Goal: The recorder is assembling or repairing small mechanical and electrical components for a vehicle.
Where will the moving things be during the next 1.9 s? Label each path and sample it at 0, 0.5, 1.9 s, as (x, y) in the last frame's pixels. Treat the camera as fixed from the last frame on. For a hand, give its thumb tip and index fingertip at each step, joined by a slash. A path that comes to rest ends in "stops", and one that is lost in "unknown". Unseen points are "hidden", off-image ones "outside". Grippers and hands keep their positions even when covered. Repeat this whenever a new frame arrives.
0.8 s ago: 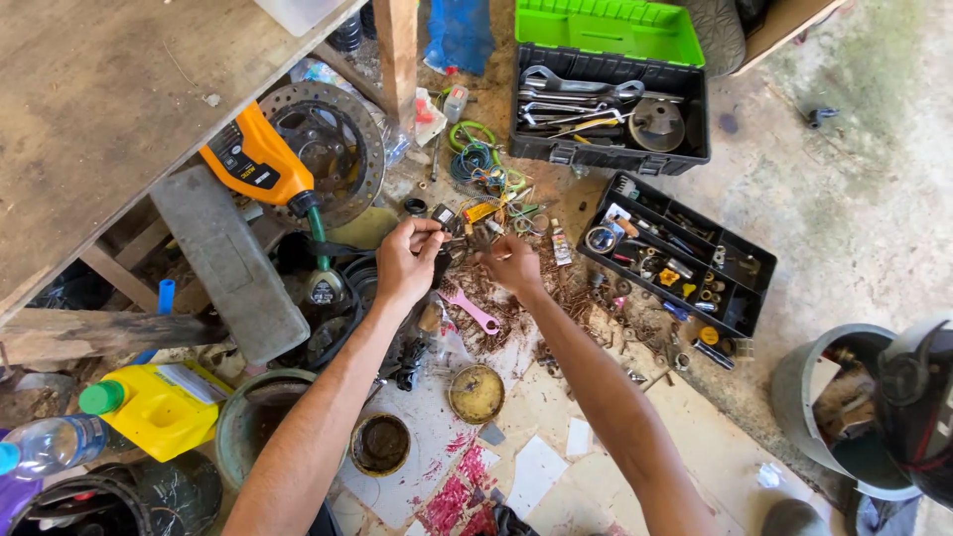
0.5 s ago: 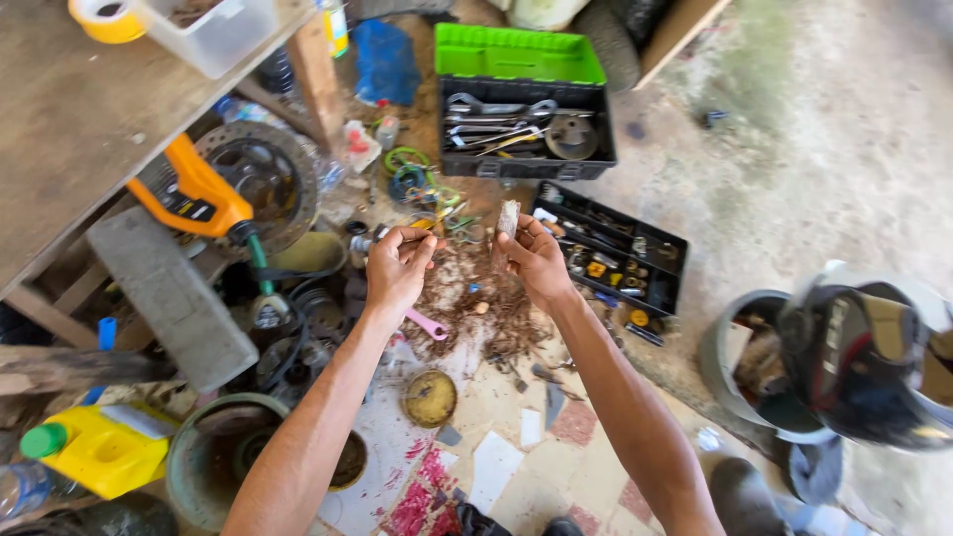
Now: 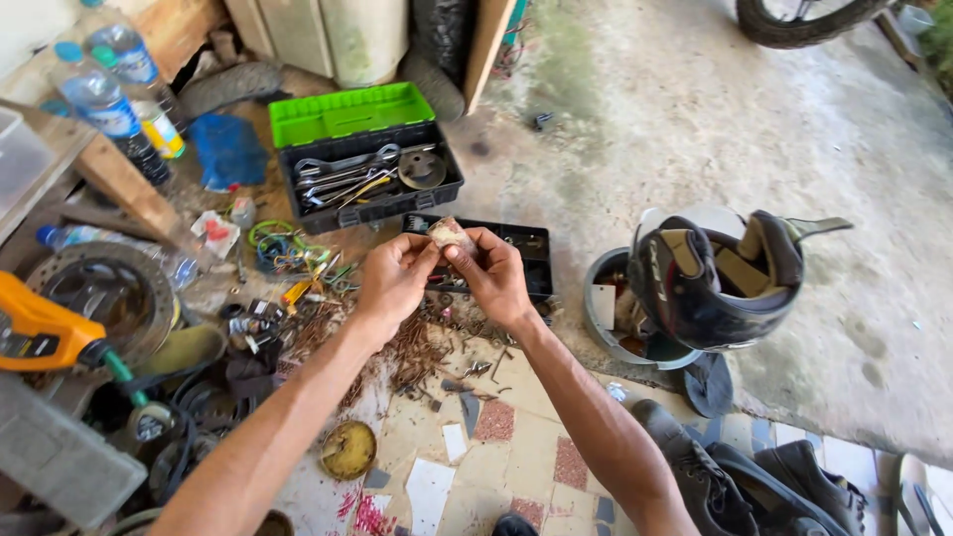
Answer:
small clear plastic packet of parts: (450, 235) (442, 240) (479, 202)
left hand: (438, 249)/(441, 246) (441, 267)/(442, 263) (417, 260)/(417, 263)
right hand: (451, 250)/(448, 240) (446, 254)/(452, 244) (480, 206)/(492, 193)

